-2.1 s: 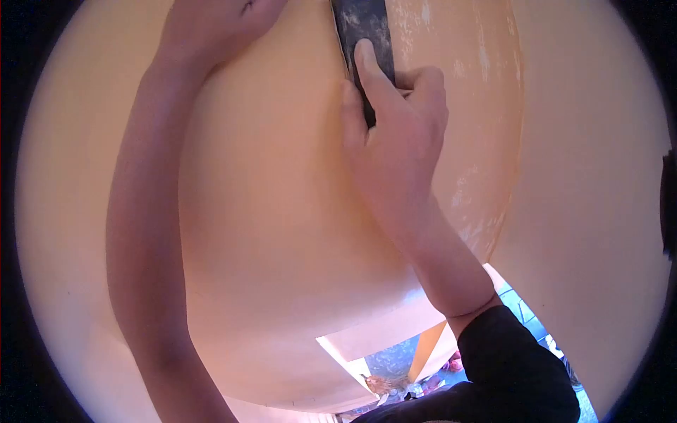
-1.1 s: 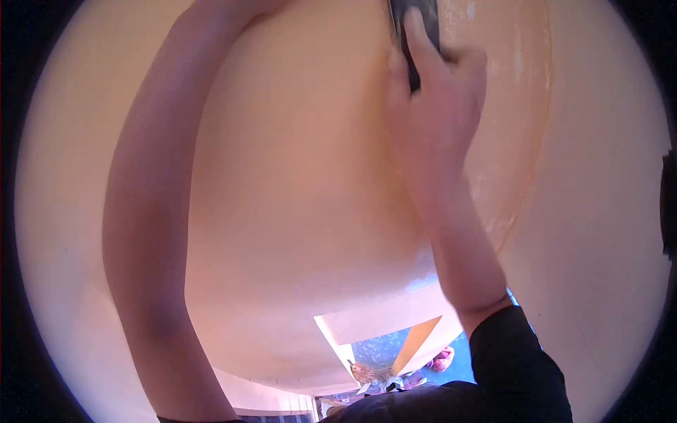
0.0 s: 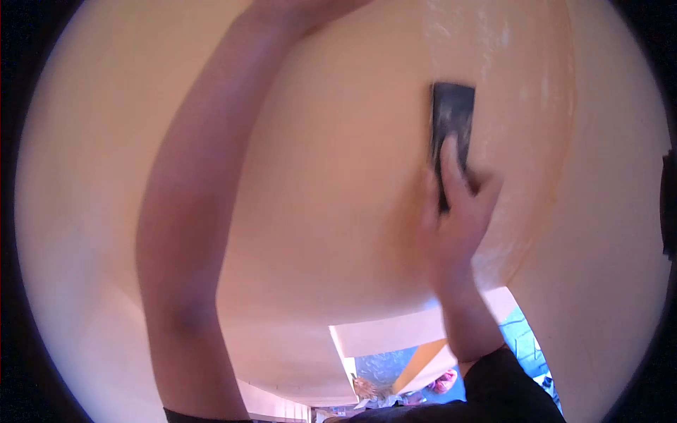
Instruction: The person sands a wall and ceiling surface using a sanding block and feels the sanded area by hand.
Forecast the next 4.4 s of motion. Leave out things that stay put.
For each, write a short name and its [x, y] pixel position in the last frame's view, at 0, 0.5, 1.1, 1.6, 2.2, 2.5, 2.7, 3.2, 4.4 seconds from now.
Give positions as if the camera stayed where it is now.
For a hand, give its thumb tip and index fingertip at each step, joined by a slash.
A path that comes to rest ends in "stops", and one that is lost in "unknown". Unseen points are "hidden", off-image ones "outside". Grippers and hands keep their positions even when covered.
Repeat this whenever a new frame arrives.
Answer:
black sanding block: [452, 137] [443, 20] outside [428, 11] [414, 166] [414, 109] [411, 68] [412, 124] [407, 337]
left hand: outside outside outside outside outside outside outside [337, 13]/outside [408, 242]/[416, 192]
right hand: [436, 155]/[449, 124] [434, 78]/[447, 46] outside outside [394, 167]/[409, 138] [397, 159]/[408, 133] [400, 109]/[411, 80] [404, 134]/[421, 103] [408, 358]/[417, 335]

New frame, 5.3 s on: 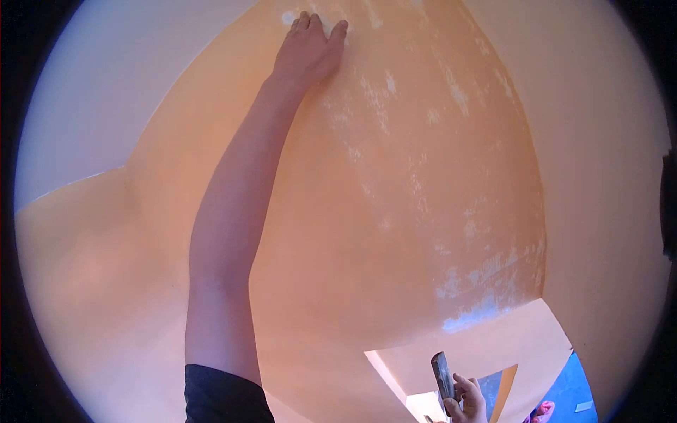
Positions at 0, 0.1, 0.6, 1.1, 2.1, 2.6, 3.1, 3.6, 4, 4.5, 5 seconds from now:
black sanding block: [443, 381] [447, 379] [444, 379] [465, 375] [474, 378] [472, 384] [470, 384] [456, 362] [332, 122] [298, 55] hidden
left hand: [340, 28]/[309, 14] [329, 17]/[300, 5] [404, 4]/outside outside [512, 155]/[494, 112] [494, 315]/[511, 285] [469, 283]/[479, 239] [401, 238]/[413, 200] [238, 65]/[230, 52] [228, 65]/[224, 59] [197, 61]/[195, 58]
right hand: [448, 400]/[457, 374] [452, 398]/[460, 373] [448, 398]/[456, 374] [466, 394]/[477, 370] [472, 398]/[485, 375] [471, 405]/[482, 383] [471, 404]/[483, 380] [455, 384]/[465, 361] [342, 153]/[333, 120] [307, 74]/[301, 51] [253, 10]/outside

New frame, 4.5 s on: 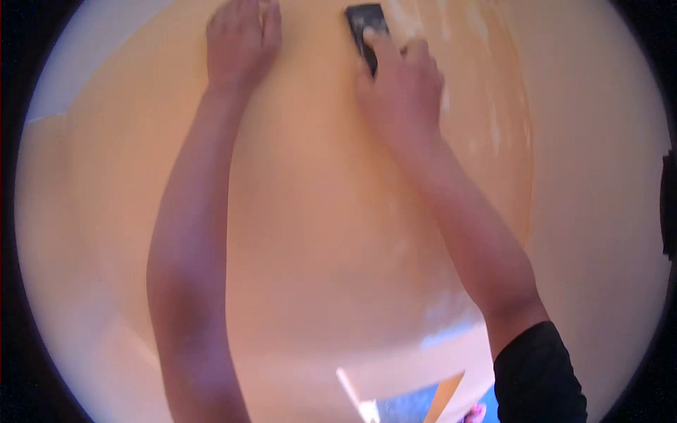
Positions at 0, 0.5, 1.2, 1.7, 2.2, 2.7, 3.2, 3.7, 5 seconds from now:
black sanding block: [369, 35] hidden hidden hidden [396, 148] [412, 207] [410, 286] [404, 237] [400, 167]
left hand: [272, 6]/outside outside outside unknown
right hand: [370, 60]/[375, 33] outside outside unknown

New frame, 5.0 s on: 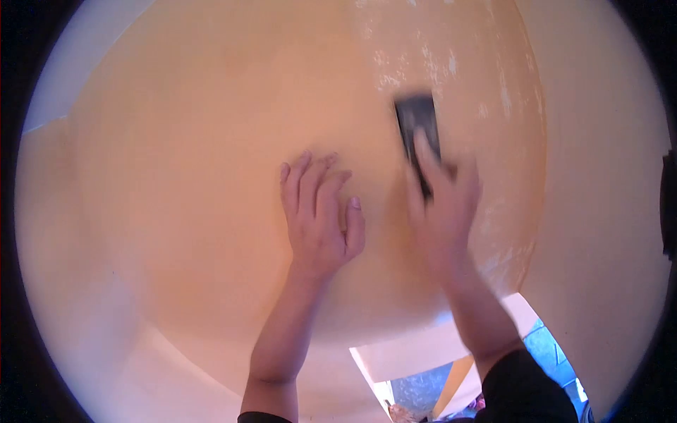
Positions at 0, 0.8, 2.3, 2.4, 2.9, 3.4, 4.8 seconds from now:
black sanding block: [420, 140] outside [433, 240] [432, 188] [439, 256] [435, 246] [433, 286]
left hand: [348, 203]/[344, 177] [346, 210]/[344, 188] [357, 203]/[356, 182] [360, 204]/[360, 184] [360, 204]/[360, 184] [369, 203]/[367, 182] [374, 205]/[368, 188]
right hand: [413, 173]/[420, 138] [366, 21]/outside [418, 261]/[429, 236] [423, 226]/[433, 195] [431, 282]/[443, 260] [427, 277]/[439, 254] [420, 306]/[432, 292]

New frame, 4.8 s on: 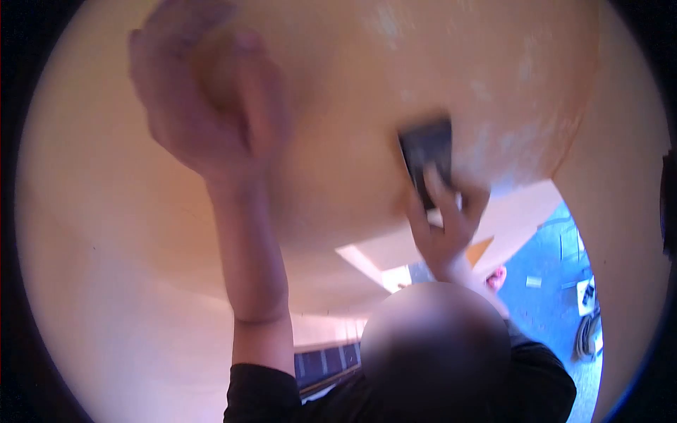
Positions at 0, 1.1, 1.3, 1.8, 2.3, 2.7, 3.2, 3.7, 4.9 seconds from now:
black sanding block: [428, 161] [417, 132] [433, 191] [423, 148] [461, 269] [477, 271] [426, 280] [424, 268] [411, 174]
left hand: [261, 23]/outside [284, 31]/[223, 7] [314, 104]/[301, 73] [371, 177]/[366, 157] [381, 195]/[376, 182] [435, 286]/[437, 266] [426, 289]/[429, 281] [423, 280]/[422, 266] [430, 184]/[385, 181]
right hand: [414, 192]/[428, 170] [412, 179]/[420, 154] [422, 211]/[430, 195] [408, 184]/[420, 157] [459, 285]/[465, 274] [470, 289]/[489, 272] [430, 306]/[454, 275] [425, 295]/[441, 267] [493, 145]/[512, 112]

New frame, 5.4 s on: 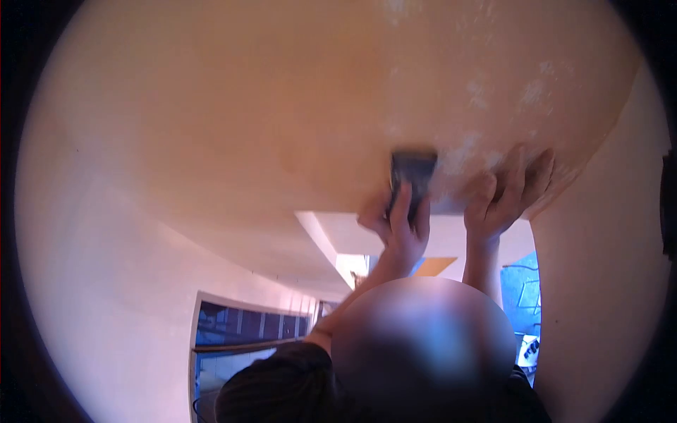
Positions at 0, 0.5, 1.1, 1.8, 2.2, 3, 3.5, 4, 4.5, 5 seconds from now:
black sanding block: [411, 182] [419, 145] [425, 190] [423, 188] [408, 130] [424, 171] [441, 177] [421, 210] [408, 228] [425, 210]
left hand: [422, 202]/[398, 187] [435, 180]/[410, 161] [437, 202]/[420, 189] [435, 196]/[416, 180] [437, 158]/[406, 136] [432, 188]/[420, 172] [443, 193]/[443, 188] [426, 245]/[398, 208] [390, 249]/[375, 198] [335, 176]/[316, 129]
right hand: [495, 174]/[522, 142] [491, 181]/[513, 151] [498, 179]/[518, 149] [500, 178]/[515, 151] [489, 171]/[506, 148] [482, 170]/[506, 147] [490, 160]/[510, 138] [484, 181]/[504, 157] [402, 257]/[393, 241] [432, 231]/[431, 201]

